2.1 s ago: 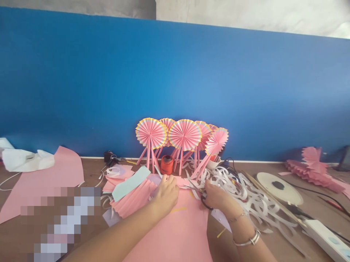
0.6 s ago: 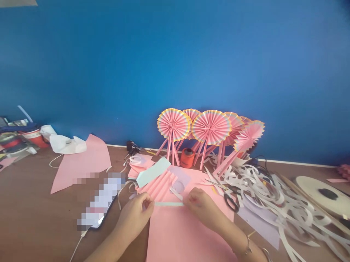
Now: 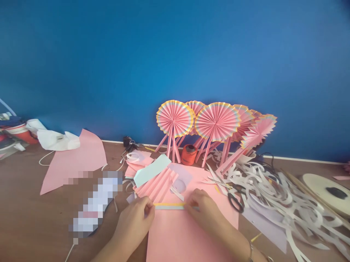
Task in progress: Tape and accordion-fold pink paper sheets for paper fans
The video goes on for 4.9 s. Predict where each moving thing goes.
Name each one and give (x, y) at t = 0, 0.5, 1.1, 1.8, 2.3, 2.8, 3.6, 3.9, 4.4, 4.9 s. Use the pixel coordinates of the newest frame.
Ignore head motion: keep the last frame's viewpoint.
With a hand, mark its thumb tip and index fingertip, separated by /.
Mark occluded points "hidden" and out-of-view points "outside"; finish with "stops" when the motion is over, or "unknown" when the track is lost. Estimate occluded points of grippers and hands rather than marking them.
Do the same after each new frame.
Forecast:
long light-blue paper strip: (170, 208) (178, 216) stops
left hand: (148, 208)/(150, 215) (155, 214)/(156, 221) (155, 210)/(156, 218) (155, 211)/(157, 217) (154, 211)/(156, 217) (153, 212)/(156, 214) (190, 237)/(190, 220) (193, 236)/(190, 221) (192, 237)/(191, 221) (191, 237)/(193, 221)
right hand: (193, 205)/(195, 210) (204, 215)/(210, 222) (202, 216)/(207, 221) (204, 218)/(207, 218) (204, 218)/(206, 218) (203, 217)/(206, 217) (203, 216)/(207, 219) (210, 217)/(214, 218) (214, 217)/(215, 216) (210, 217)/(217, 211)

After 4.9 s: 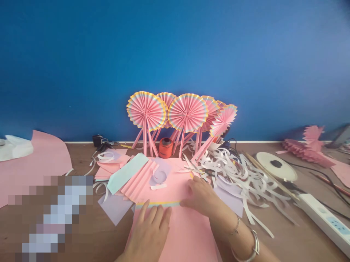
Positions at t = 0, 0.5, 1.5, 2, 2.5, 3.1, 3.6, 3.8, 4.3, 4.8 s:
black-handled scissors: (199, 175) (199, 173) (195, 180) (193, 180) (191, 178) (180, 174) (180, 174) (180, 174) (183, 167) (183, 165)
left hand: (168, 225)/(170, 209) (164, 222)/(166, 211) (189, 237)/(191, 221) (186, 242)/(188, 227) (187, 239)/(187, 226) (184, 238)/(187, 226) (170, 195)/(176, 199) (176, 185)/(182, 183) (176, 172)/(181, 175) (176, 163)/(178, 166)
right hand: (185, 202)/(191, 196) (212, 187)/(209, 184) (204, 179)/(204, 185) (207, 180)/(210, 186) (197, 186)/(205, 191) (196, 179)/(192, 179) (188, 182)/(193, 189) (191, 182)/(193, 187) (190, 176)/(184, 177) (183, 179)/(176, 175)

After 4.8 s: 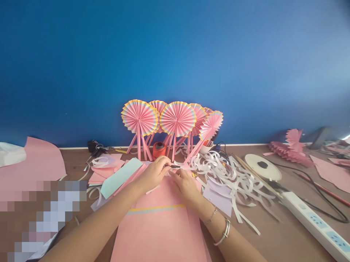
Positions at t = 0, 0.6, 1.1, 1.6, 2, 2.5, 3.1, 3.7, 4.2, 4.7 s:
black-handled scissors: (174, 167) (176, 172) (172, 168) (170, 173) (170, 173) (172, 174) (168, 175) (177, 176) (174, 177) (180, 171)
short pale paper strip scrap: hidden hidden (178, 170) (175, 172) (170, 179) (159, 171) (164, 180) (145, 159) (146, 162) (164, 178)
left hand: (168, 166)/(170, 169) (171, 174)/(174, 176) (171, 175)/(175, 177) (174, 173)/(173, 177) (165, 180)/(166, 184) (156, 172)/(157, 176) (165, 176)/(163, 180) (144, 160)/(145, 162) (150, 165)/(151, 167) (167, 180)/(169, 186)
right hand: (175, 181)/(168, 178) (174, 176)/(171, 177) (181, 173)/(181, 178) (182, 176)/(179, 180) (178, 181)/(173, 179) (178, 181)/(175, 181) (177, 185)/(173, 185) (185, 187)/(183, 187) (181, 186)/(181, 175) (173, 177)/(175, 167)

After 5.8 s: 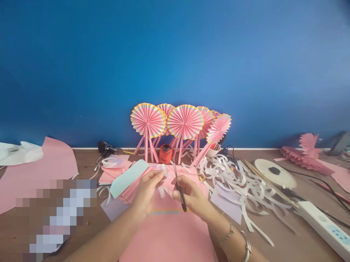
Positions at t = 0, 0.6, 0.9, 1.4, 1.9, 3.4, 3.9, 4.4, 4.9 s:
black-handled scissors: (179, 189) (172, 191) (171, 191) (172, 192) (171, 191) (191, 186) (192, 183) stops
short pale paper strip scrap: (162, 170) (159, 170) (159, 171) (159, 171) (158, 170) (159, 177) stops
small light-blue paper piece: hidden hidden hidden hidden (162, 169) (175, 189) (180, 198) (185, 206) (184, 212)
left hand: (166, 171)/(166, 175) (165, 172)/(166, 176) (165, 172)/(165, 176) (165, 172)/(166, 176) (164, 172)/(165, 176) (178, 187)/(174, 190) (180, 199)/(177, 203) (169, 234)/(176, 234) (169, 232)/(178, 228)
right hand: (171, 193)/(173, 186) (166, 200)/(166, 195) (165, 200)/(166, 194) (165, 201)/(166, 195) (165, 201)/(167, 195) (196, 188)/(190, 179) (188, 187)/(191, 195) (191, 203)/(197, 213) (193, 208)/(192, 218)

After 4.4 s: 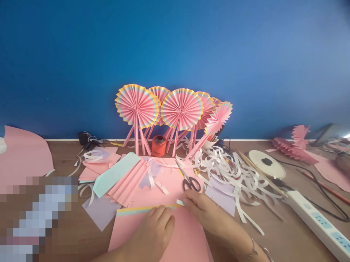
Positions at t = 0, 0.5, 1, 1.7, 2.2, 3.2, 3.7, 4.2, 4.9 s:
pink paper sheet with yellow-striped edges: (152, 234) (152, 234) (152, 234) (152, 234) (152, 234) (159, 211) (155, 186) (157, 182) (163, 183)
long light-blue paper strip: (143, 212) (143, 212) (143, 212) (143, 212) (143, 212) (172, 180) (168, 171) (173, 170) (180, 179)
left hand: (162, 231)/(169, 230) (162, 230)/(171, 224) (169, 233)/(175, 219) (168, 236)/(175, 223) (169, 237)/(174, 223) (154, 176)/(161, 172) (149, 230)/(154, 229) (135, 225)/(146, 226) (136, 213)/(140, 223)
right hand: (186, 199)/(192, 210) (188, 204)/(186, 214) (188, 205)/(185, 213) (187, 203)/(187, 209) (198, 201)/(201, 211) (184, 196)/(188, 197) (184, 198)/(193, 196) (190, 203)/(186, 211) (188, 208)/(190, 218)

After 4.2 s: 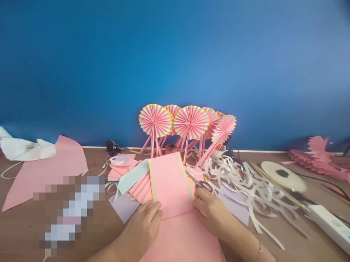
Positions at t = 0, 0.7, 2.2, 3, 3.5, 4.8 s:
long light-blue paper strip: (184, 176) (191, 184) (192, 186) (191, 185) (192, 186) (188, 197)
left hand: (152, 220)/(161, 225) (153, 210)/(156, 219) (154, 206)/(158, 207) (165, 222)/(175, 215) (155, 225)/(159, 221) (169, 207)/(167, 226)
right hand: (201, 207)/(198, 214) (199, 211)/(202, 220) (204, 214)/(204, 217) (190, 218)/(184, 217) (200, 217)/(197, 221) (194, 228)/(188, 231)

